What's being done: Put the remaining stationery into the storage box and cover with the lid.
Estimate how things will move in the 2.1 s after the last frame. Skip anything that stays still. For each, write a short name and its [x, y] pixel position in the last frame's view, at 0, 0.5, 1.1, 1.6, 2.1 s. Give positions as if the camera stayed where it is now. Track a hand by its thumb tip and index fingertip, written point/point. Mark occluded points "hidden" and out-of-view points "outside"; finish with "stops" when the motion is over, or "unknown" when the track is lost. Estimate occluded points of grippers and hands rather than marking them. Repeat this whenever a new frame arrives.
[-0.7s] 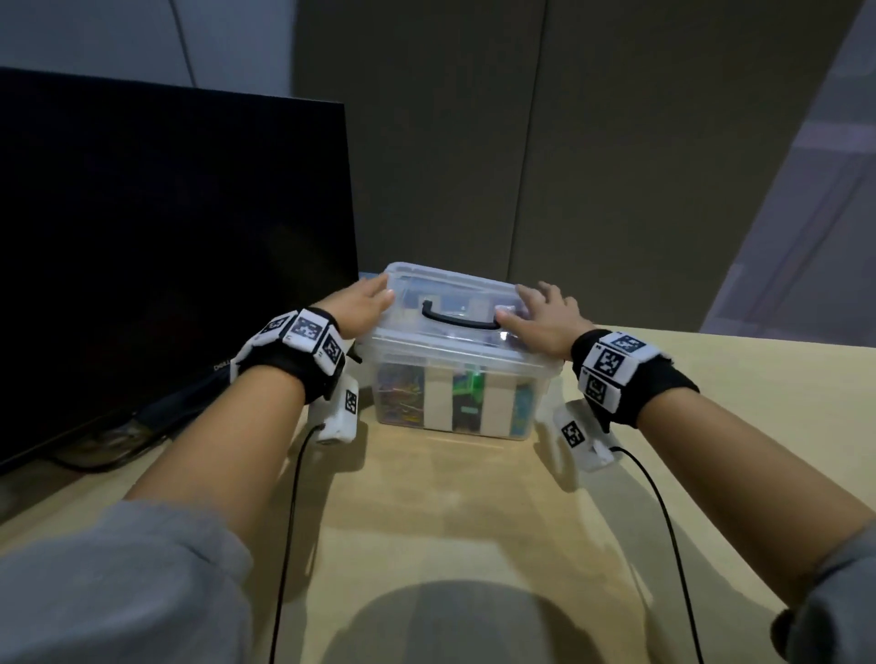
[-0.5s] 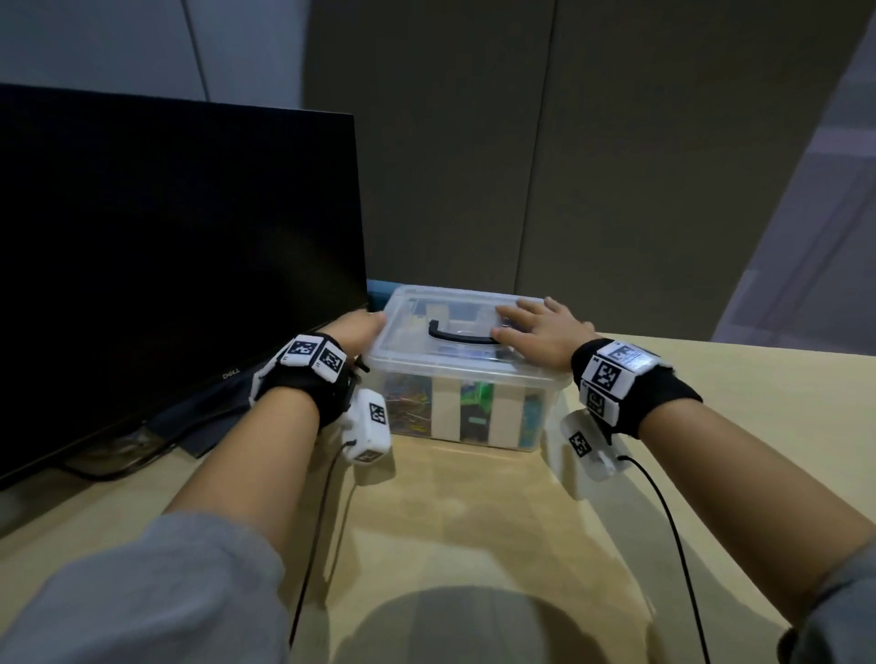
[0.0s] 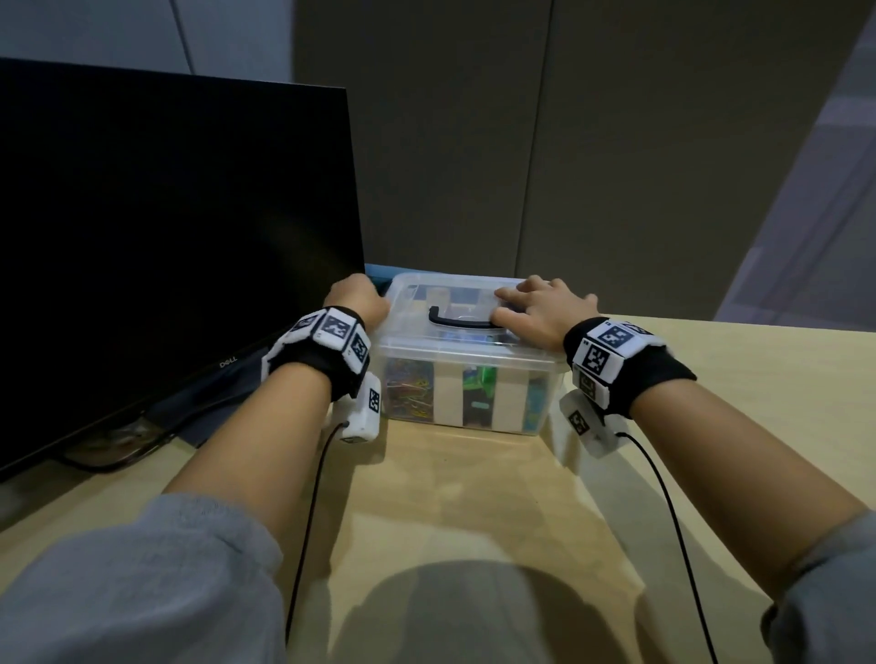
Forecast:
left hand: [391, 296]/[373, 307] [381, 295]/[375, 296] [404, 311]/[385, 320] [403, 304]/[369, 299] [381, 308]/[374, 317]
right hand: [492, 310]/[496, 288] [489, 313]/[496, 289] [565, 300]/[557, 303] [575, 312]/[570, 319] [558, 288]/[558, 305]

